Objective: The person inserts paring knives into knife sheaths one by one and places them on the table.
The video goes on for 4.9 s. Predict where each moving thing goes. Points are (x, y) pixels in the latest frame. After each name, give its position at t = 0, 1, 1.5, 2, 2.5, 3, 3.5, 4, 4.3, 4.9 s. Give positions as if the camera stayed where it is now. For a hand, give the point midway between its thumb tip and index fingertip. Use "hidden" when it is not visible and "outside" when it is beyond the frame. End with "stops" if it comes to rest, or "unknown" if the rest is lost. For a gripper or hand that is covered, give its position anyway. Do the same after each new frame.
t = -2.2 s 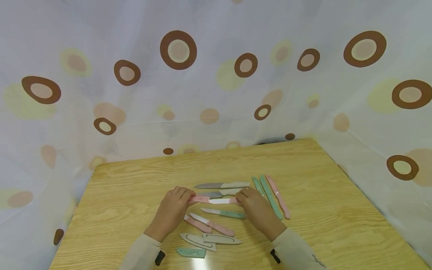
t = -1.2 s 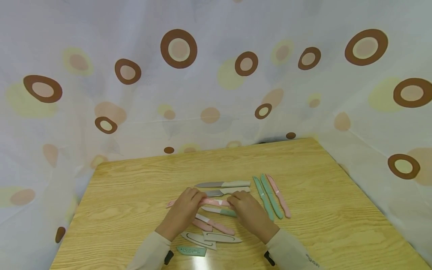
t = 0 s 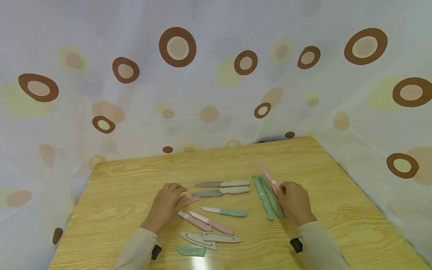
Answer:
pink paring knife: (278, 190) (287, 196) stops
pink knife sheath: (266, 173) (277, 182) stops
pink knife sheath: (176, 200) (176, 200) (176, 200) (176, 200) (176, 200) (181, 192) (181, 188) (181, 176) (183, 177) (186, 183)
left hand: (192, 192) (188, 200) (187, 200) (186, 194) (184, 197) (183, 196) (181, 192) (186, 182) (187, 182) (189, 187)
right hand: (280, 188) (290, 197) (274, 206) (261, 225) (257, 235) (254, 239) (251, 240) (244, 228) (237, 222) (221, 223)

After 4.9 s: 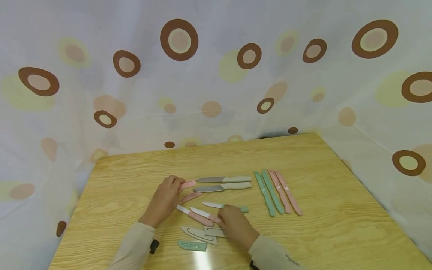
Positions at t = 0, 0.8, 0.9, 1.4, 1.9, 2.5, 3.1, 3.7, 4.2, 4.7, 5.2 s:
pink paring knife: (213, 218) (214, 214) (214, 211) (224, 198) (223, 199) (222, 203) (219, 205) (238, 205) (295, 188) (296, 192) (296, 192)
pink knife sheath: (187, 184) (187, 188) (187, 188) (188, 187) (190, 190) (200, 199) (204, 202) (220, 197) (284, 172) (288, 176) (286, 176)
left hand: (191, 183) (191, 188) (190, 187) (191, 186) (193, 187) (206, 196) (210, 198) (205, 191) (195, 195) (193, 197) (192, 197)
right hand: (223, 219) (225, 217) (225, 214) (234, 202) (235, 202) (235, 203) (230, 205) (247, 207) (298, 194) (302, 198) (301, 198)

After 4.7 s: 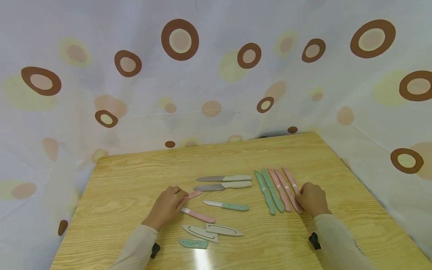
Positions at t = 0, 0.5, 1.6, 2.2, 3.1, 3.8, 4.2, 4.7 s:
pink knife sheath: (193, 195) (193, 195) (193, 195) (195, 194) (191, 193) (187, 190) (186, 192) (178, 193)
left hand: (194, 196) (193, 196) (197, 190) (197, 196) (192, 191) (190, 189) (189, 191) (181, 192)
right hand: (302, 196) (301, 196) (258, 222) (252, 233) (250, 234) (246, 215) (229, 204) (211, 207)

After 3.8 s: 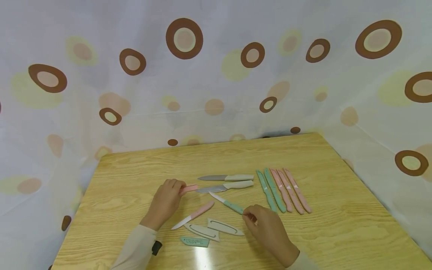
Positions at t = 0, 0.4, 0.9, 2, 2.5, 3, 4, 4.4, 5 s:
pink paring knife: (193, 216) (193, 216) (193, 216) (192, 215) (193, 215) (205, 203) (217, 200) (215, 203) (212, 203)
pink knife sheath: (190, 188) (188, 190) (181, 191) (180, 194) (180, 193) (175, 193) (184, 198) (191, 204) (197, 203)
left hand: (193, 188) (191, 190) (183, 190) (183, 193) (182, 192) (179, 192) (188, 196) (196, 199) (201, 199)
right hand: (248, 214) (230, 203) (213, 206) (206, 209) (206, 208) (220, 199) (230, 198) (230, 200) (226, 201)

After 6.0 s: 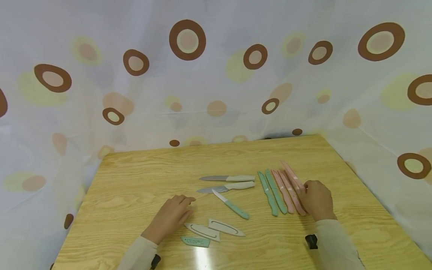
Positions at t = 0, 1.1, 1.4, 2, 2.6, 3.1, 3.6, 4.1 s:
pink paring knife: (298, 182) (305, 187) stops
pink knife sheath: (288, 169) (296, 174) stops
mint green knife sheath: (196, 241) (196, 241) (196, 241) (197, 243) (197, 242) (194, 208) stops
left hand: (200, 203) (197, 210) (198, 220) (202, 240) (201, 237) (199, 206) stops
right hand: (303, 187) (306, 187) (283, 193) (264, 217) (257, 212) (245, 204) (239, 206) (239, 207)

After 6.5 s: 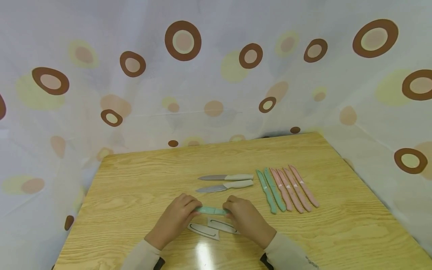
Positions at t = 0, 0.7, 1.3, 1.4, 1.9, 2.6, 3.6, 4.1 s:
mint green paring knife: (221, 212) (236, 211) (310, 187) stops
mint green knife sheath: (204, 210) (218, 205) (300, 171) stops
left hand: (206, 207) (205, 205) (204, 216) (205, 216) (203, 217) (205, 218) (209, 227) (208, 226)
right hand: (229, 211) (245, 211) (312, 188) (316, 188) (315, 187) (305, 182) (259, 222) (259, 225)

